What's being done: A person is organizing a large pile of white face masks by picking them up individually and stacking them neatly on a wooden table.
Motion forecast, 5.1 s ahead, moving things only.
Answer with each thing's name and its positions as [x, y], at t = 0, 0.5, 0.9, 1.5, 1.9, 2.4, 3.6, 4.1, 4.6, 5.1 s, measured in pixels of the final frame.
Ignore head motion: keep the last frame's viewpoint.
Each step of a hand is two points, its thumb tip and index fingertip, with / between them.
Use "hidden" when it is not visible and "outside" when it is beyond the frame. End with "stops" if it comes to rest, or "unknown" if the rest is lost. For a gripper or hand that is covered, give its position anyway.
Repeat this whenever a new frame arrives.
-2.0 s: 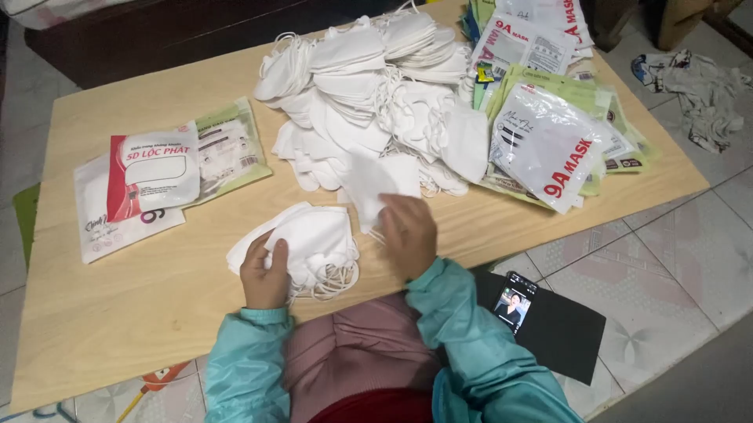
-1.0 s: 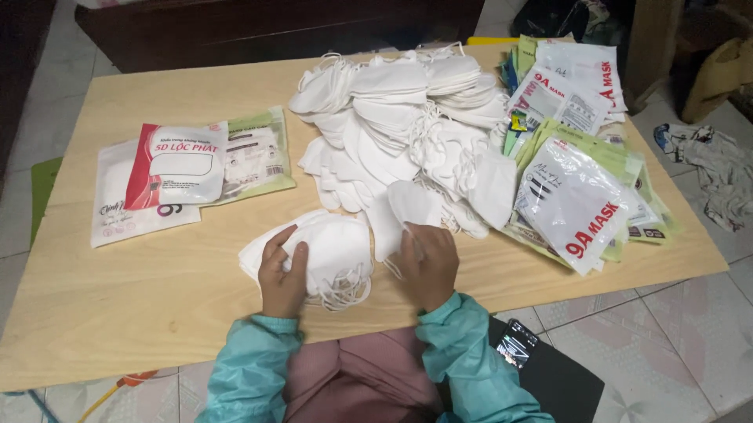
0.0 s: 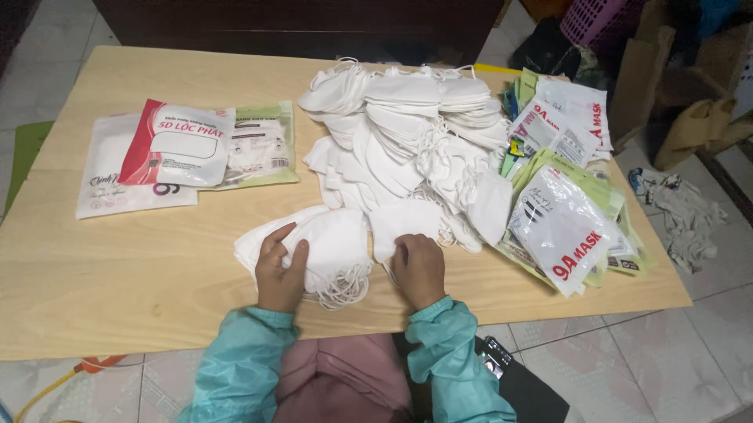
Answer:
stack of white face masks: [313, 247] [309, 246] [308, 248] [311, 248] [305, 244] [299, 243] [401, 232] [393, 242] stops
white face mask: [404, 226] [354, 237] [332, 240] hidden hidden hidden hidden hidden hidden hidden
white face mask: hidden [407, 219] [407, 219] [397, 212] [325, 237] hidden hidden hidden hidden hidden
left hand: [304, 241]/[302, 234] [307, 243]/[289, 223] [307, 242]/[304, 245] [303, 240]/[302, 243] [302, 243]/[303, 247] [249, 237]/[242, 229] [299, 268]/[265, 239] [306, 264]/[312, 255] [295, 266]/[268, 241] [295, 271]/[297, 262]
right hand: [400, 250]/[397, 243] [378, 250]/[369, 236] [354, 251]/[348, 241] [391, 242]/[388, 232] [312, 279]/[311, 262] [324, 255]/[352, 216] [412, 237]/[439, 222] [386, 251]/[400, 246] [379, 278]/[392, 252] [385, 265]/[381, 253]

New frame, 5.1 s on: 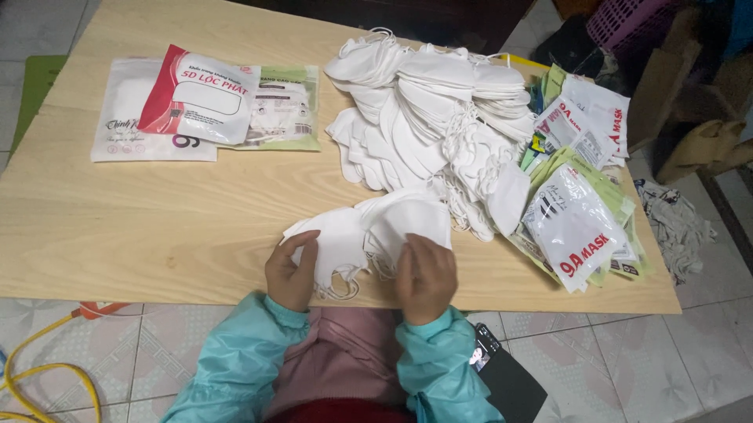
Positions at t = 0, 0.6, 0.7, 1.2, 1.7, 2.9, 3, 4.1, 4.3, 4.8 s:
stack of white face masks: [327, 241] [322, 241] [323, 242] [326, 247] [328, 258] [329, 252] [329, 250] [333, 254] [331, 253] [323, 255]
white face mask: hidden hidden hidden hidden hidden hidden hidden [424, 231] [423, 227] [349, 255]
left hand: [314, 243]/[317, 234] [297, 240]/[281, 218] [297, 242]/[283, 220] [310, 250]/[310, 240] [311, 253]/[315, 243] [302, 250]/[301, 231] [303, 251]/[306, 238] [308, 253]/[298, 229] [308, 253]/[310, 242] [308, 252]/[309, 246]
right hand: [409, 247]/[406, 234] [392, 267]/[398, 249] [406, 267]/[408, 252] [327, 283]/[324, 263] [412, 272]/[414, 263] [395, 270]/[401, 256] [402, 270]/[408, 256] [403, 266]/[407, 249] [417, 256]/[416, 247] [346, 280]/[346, 267]

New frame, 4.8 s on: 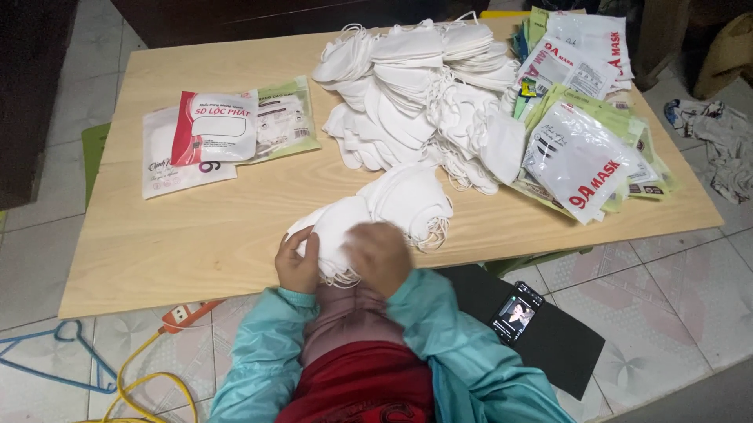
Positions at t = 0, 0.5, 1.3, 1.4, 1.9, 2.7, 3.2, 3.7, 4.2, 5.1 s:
stack of white face masks: [407, 200] [397, 203] [445, 170] stops
stack of white face masks: [329, 235] [338, 234] [339, 235] [339, 237] [340, 238] [336, 244] [345, 241] [344, 241] [342, 247] [346, 241]
white face mask: hidden hidden hidden hidden [403, 203] [383, 213] [353, 231] hidden hidden hidden
white face mask: hidden hidden hidden hidden hidden hidden hidden [447, 175] [363, 220] hidden
right hand: [344, 248]/[343, 237] [393, 207]/[427, 172] [451, 180]/[491, 153] [457, 179]/[488, 154] [441, 188]/[445, 181] [416, 193]/[417, 181] [374, 208]/[377, 194] [470, 181]/[482, 175] [392, 211]/[392, 208] [464, 184]/[470, 183]

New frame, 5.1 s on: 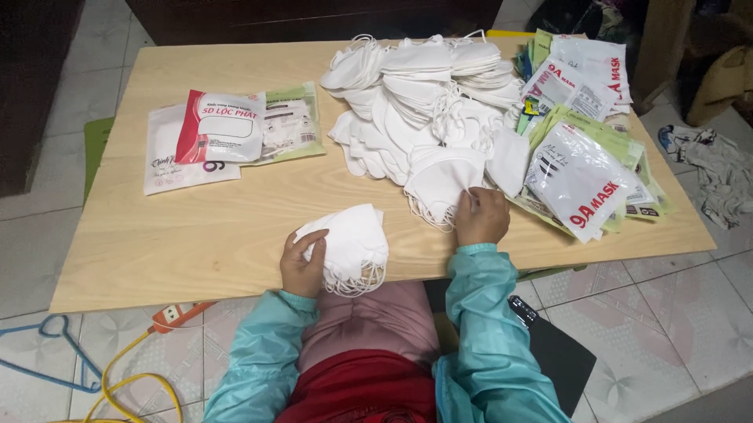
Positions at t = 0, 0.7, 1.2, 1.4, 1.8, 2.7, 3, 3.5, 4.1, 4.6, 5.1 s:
white face mask: hidden hidden [446, 179] [433, 181] [352, 237] hidden hidden hidden hidden hidden hidden
white face mask: hidden hidden hidden hidden hidden [448, 176] [444, 173] [355, 231] hidden hidden hidden
white face mask: hidden hidden hidden hidden hidden hidden hidden [444, 176] [436, 177] [358, 233] hidden
right hand: [464, 192]/[470, 192] [389, 226]/[393, 216] [458, 189]/[468, 189] [452, 191]/[460, 188] [372, 235]/[376, 233] [468, 190]/[481, 186] [473, 189]/[479, 185] [421, 211]/[425, 206] [457, 194]/[464, 191] [386, 244]/[389, 240] [459, 198]/[468, 197]

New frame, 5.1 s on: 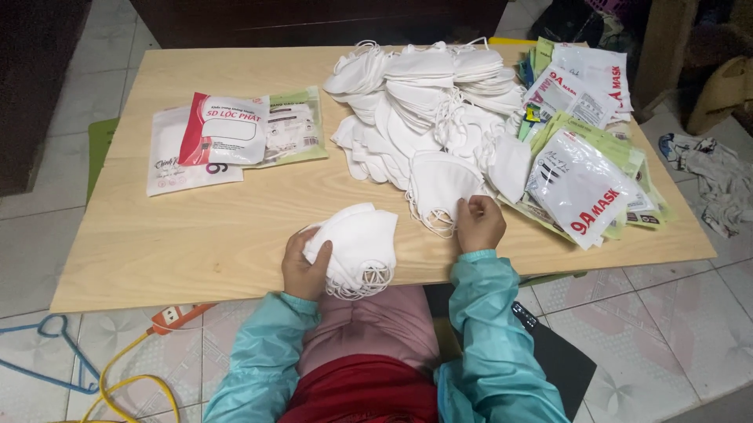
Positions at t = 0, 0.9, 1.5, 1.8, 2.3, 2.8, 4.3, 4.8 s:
stack of white face masks: [353, 247] [355, 244] [380, 211] [382, 203] [380, 195] [363, 188] [372, 176] [376, 179]
white face mask: hidden [448, 181] [440, 178] [385, 202] hidden hidden hidden hidden
left hand: [329, 241]/[320, 231] [331, 241]/[328, 235] [362, 200]/[362, 197] [349, 197]/[360, 202] [358, 200]/[361, 202] [334, 198]/[343, 197] [308, 232]/[310, 217] [317, 230]/[320, 216]
right hand: [461, 203]/[469, 202] [455, 202]/[478, 191] [457, 187]/[465, 189] [405, 208]/[412, 208] [452, 191]/[479, 179] [458, 187]/[462, 189] [400, 201]/[429, 178] [415, 197]/[426, 187]

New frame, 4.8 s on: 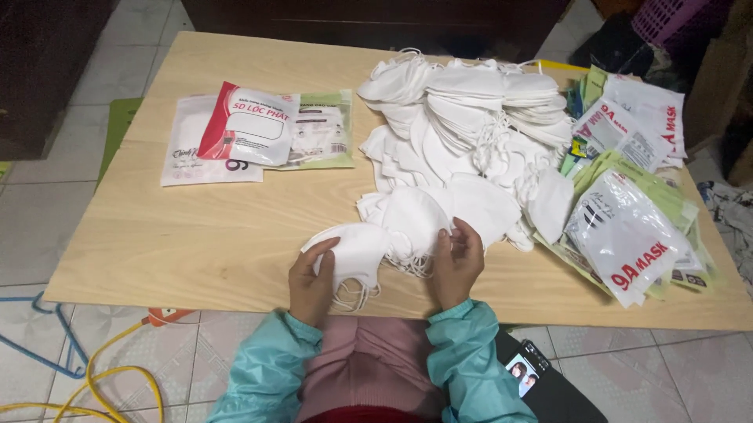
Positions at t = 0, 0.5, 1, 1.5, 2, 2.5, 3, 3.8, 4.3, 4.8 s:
white face mask: [418, 217] [372, 252] [349, 252] hidden hidden hidden hidden hidden hidden hidden
white face mask: hidden hidden [418, 214] [443, 205] [357, 250] hidden hidden hidden hidden hidden
white face mask: [482, 206] [482, 206] [482, 206] [482, 206] [482, 206] [482, 211] [433, 230] [352, 252] hidden hidden
white face mask: hidden hidden hidden hidden hidden hidden [486, 205] [478, 206] [487, 207] [393, 239]
left hand: [331, 255]/[336, 240] [307, 247]/[334, 238] [332, 252]/[299, 223] [328, 256]/[334, 243] [329, 253]/[324, 236] [326, 259]/[334, 245] [323, 252]/[334, 244] [324, 260]/[329, 245] [326, 259]/[332, 244] [320, 248]/[337, 240]
right hand: [441, 231]/[454, 221] [424, 244]/[419, 240] [432, 225]/[460, 210] [469, 221]/[475, 220] [432, 248]/[437, 241] [492, 231]/[504, 234] [464, 240]/[466, 243] [490, 222]/[515, 218] [501, 222]/[521, 218] [435, 236]/[434, 236]

